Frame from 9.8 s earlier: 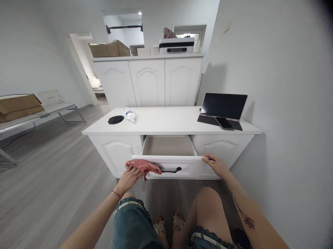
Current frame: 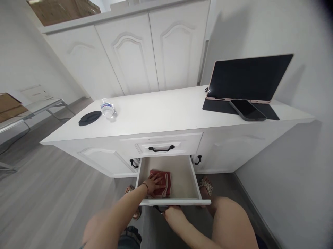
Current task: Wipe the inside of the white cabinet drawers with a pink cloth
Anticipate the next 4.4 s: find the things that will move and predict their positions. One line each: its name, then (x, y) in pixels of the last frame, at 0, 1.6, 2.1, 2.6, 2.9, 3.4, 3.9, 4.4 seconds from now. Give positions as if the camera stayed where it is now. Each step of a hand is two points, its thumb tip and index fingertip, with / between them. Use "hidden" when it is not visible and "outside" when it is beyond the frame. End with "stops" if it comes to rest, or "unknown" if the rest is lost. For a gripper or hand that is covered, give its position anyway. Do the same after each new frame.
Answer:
pink patterned cloth: (160, 183) (150, 162) (174, 165) (161, 175) (149, 184) (120, 207) (122, 236) (133, 204)
left hand: (154, 199)/(166, 187) (158, 159)/(158, 157) (172, 170)/(177, 161) unknown

